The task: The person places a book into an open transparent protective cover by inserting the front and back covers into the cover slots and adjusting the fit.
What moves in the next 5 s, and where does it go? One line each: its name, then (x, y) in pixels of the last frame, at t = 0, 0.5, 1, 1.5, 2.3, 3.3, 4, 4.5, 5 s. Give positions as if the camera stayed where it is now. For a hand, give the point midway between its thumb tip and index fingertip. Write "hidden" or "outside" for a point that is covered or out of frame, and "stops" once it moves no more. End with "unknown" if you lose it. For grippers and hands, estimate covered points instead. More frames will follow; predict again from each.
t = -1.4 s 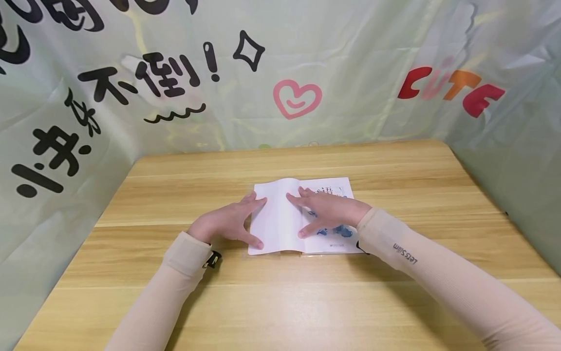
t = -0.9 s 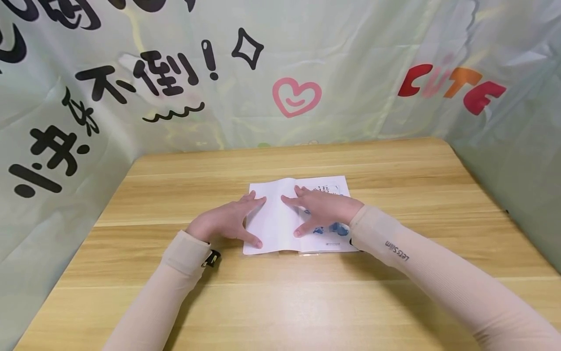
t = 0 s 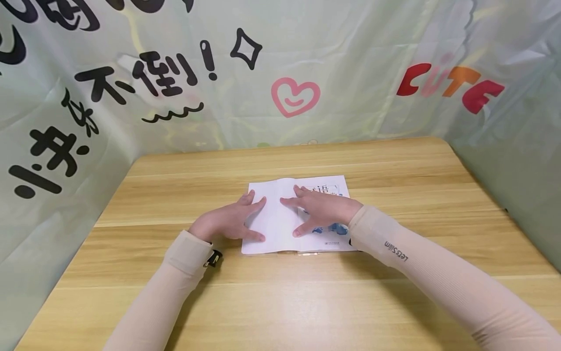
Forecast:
right hand: (291, 218) (308, 205) (337, 189) (335, 188) (334, 187) (339, 189) (343, 185) (348, 185) (345, 182)

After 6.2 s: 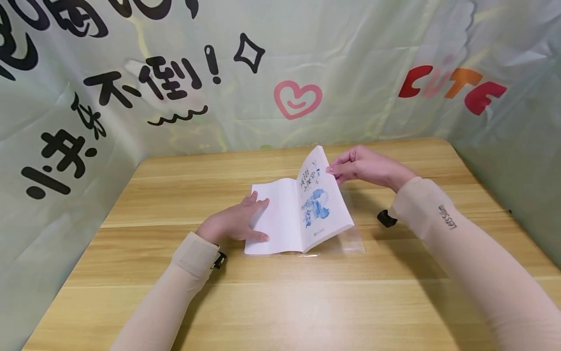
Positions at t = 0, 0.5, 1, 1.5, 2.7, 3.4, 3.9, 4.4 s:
yellow paperback book: (300, 214) (299, 214) (296, 213) (292, 214) (282, 216) stops
right hand: (330, 174) (321, 173) (313, 171) (307, 172) (281, 187) (282, 185) (295, 182) (304, 182)

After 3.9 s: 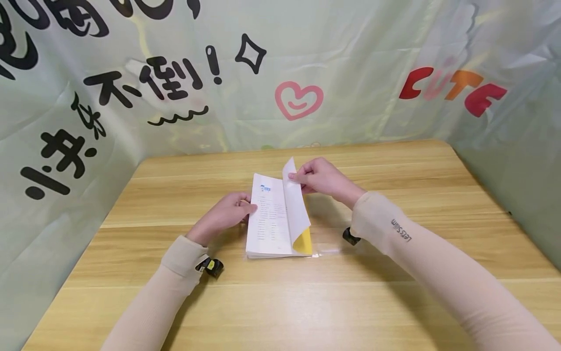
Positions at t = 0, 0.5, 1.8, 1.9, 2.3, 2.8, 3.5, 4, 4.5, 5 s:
left hand: (260, 209) (258, 210) (307, 197) (308, 198) (311, 202) (310, 209) (312, 212) (314, 213) (317, 212) (317, 209)
right hand: (296, 183) (305, 183) (307, 190) (309, 192) (323, 201) (330, 205) stops

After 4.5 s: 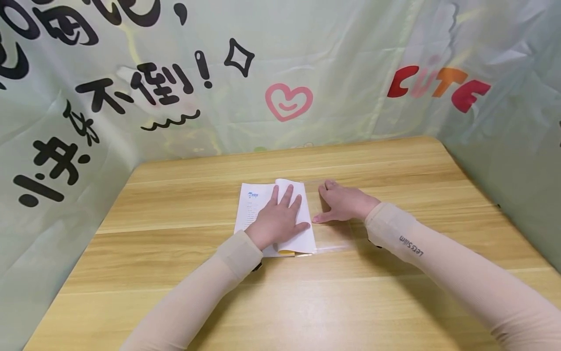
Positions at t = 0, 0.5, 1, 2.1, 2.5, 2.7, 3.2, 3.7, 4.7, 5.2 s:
yellow paperback book: (275, 219) (275, 219) (275, 219) (277, 218) (278, 219) (278, 219) (279, 219) (280, 219) (286, 217) (288, 218)
left hand: (309, 211) (309, 208) (296, 216) (301, 216) (289, 210) stops

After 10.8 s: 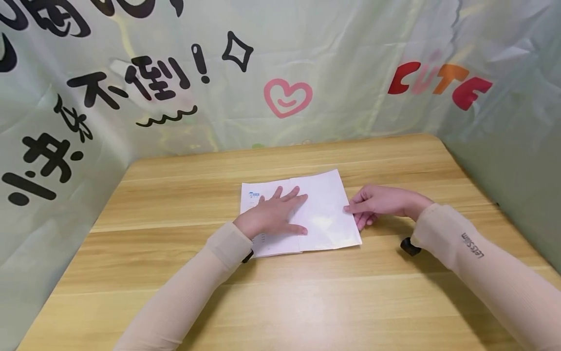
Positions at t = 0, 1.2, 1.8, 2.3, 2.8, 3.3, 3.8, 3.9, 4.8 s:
yellow paperback book: (298, 214) (311, 208) (321, 204) (317, 205) (305, 207) (300, 209) (301, 208) (300, 208) (297, 210)
transparent book cover: (300, 214) (312, 209) (323, 205) (318, 207) (307, 209) (303, 211) (303, 209) (301, 209) (297, 211)
right hand: (352, 218) (372, 197) (381, 186) (363, 183) (337, 178) (319, 195) (307, 212) (306, 215) (312, 242)

